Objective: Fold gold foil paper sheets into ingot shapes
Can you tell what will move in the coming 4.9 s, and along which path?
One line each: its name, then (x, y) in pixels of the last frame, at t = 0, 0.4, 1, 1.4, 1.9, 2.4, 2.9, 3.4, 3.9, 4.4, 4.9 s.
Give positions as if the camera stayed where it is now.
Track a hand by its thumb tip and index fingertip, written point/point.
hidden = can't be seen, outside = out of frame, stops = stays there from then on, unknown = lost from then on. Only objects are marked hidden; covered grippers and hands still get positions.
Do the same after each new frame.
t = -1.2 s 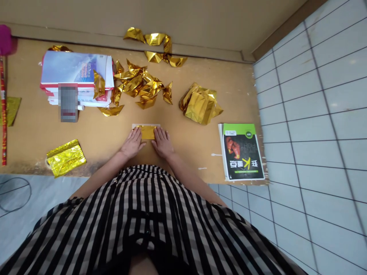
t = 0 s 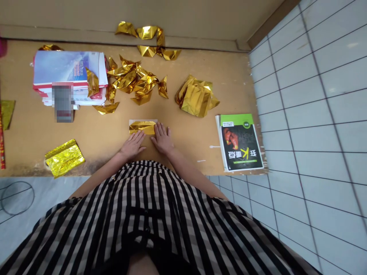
left hand: (143, 147)/(145, 134) (143, 146)/(145, 135) (136, 134)/(136, 135) (134, 132)/(138, 118) (134, 134)/(139, 131) (142, 142)/(144, 133) (139, 145)/(144, 135) (139, 144)/(141, 133) (136, 142)/(137, 132) (138, 135)/(137, 135) (135, 131)/(136, 131)
right hand: (150, 136)/(152, 125) (141, 144)/(141, 132) (153, 132)/(152, 127) (155, 130)/(153, 121) (156, 136)/(150, 133) (155, 138)/(150, 134) (139, 146)/(139, 134) (150, 144)/(151, 133) (151, 143)/(151, 132) (154, 137)/(150, 134) (154, 131)/(155, 131)

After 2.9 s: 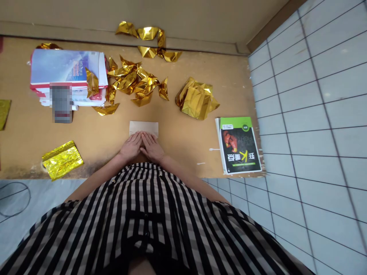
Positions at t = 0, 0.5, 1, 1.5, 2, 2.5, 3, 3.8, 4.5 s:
left hand: (139, 147)/(143, 136) (138, 145)/(141, 135) (135, 144)/(136, 134) (137, 137)/(136, 136) (135, 132)/(135, 132) (134, 132)/(138, 119) (134, 132)/(139, 129) (136, 136)/(143, 132) (137, 142)/(144, 133)
right hand: (139, 147)/(138, 135) (149, 146)/(150, 134) (151, 145)/(150, 134) (153, 139)/(150, 135) (153, 132)/(154, 132) (153, 132)/(153, 120) (154, 133)/(151, 127) (156, 138)/(149, 133) (139, 142)/(139, 130)

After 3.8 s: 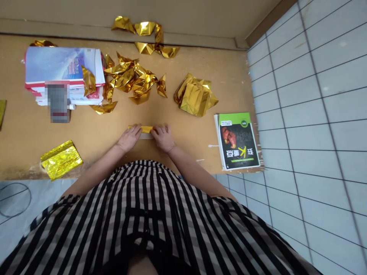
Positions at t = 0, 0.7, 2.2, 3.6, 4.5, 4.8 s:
gold foil sheet with pale paper backing: (145, 131) (142, 129) (143, 130) (139, 127) stops
left hand: (135, 135)/(142, 130) (136, 140)/(143, 131) (141, 129)/(147, 125) (138, 142)/(140, 131) (129, 135)/(132, 129) (129, 132)/(131, 130)
right hand: (155, 136)/(148, 131) (138, 141)/(138, 128) (131, 154)/(130, 143) (137, 142)/(138, 129) (149, 136)/(147, 126) (148, 134)/(146, 126)

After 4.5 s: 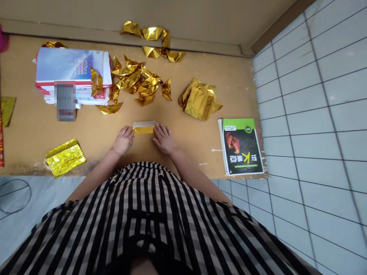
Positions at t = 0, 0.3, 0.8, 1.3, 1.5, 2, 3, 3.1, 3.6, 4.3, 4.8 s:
left hand: (132, 137)/(135, 130) (132, 134)/(135, 132) (131, 133)/(135, 130) (132, 131)/(135, 131) (134, 129)/(136, 128) (135, 126)/(137, 124) (134, 128)/(135, 126) (135, 131)/(138, 130) (133, 132)/(139, 129) (136, 134)/(140, 128) (136, 133)/(141, 127)
right hand: (152, 138)/(151, 128) (151, 136)/(149, 128) (139, 139)/(137, 132) (139, 140)/(137, 132) (140, 141)/(136, 132) (139, 142)/(135, 134) (139, 142)/(136, 133) (139, 142)/(136, 133) (136, 141)/(135, 131) stops

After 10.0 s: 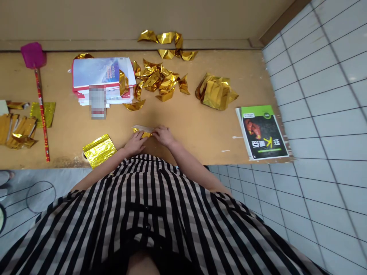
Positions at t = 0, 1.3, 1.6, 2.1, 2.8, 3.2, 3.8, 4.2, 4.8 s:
left hand: (143, 146)/(148, 137) (144, 147)/(148, 138) (146, 146)/(149, 137) (143, 141)/(146, 135) (139, 136)/(141, 139) (137, 137)/(141, 137) (134, 139)/(141, 134) (135, 138)/(141, 133) (132, 137)/(138, 131)
right hand: (151, 133)/(151, 134) (153, 129)/(156, 130) (153, 132)/(153, 131) (152, 138)/(147, 135) (151, 136)/(150, 134) (147, 141)/(142, 137) (140, 145)/(138, 136) stops

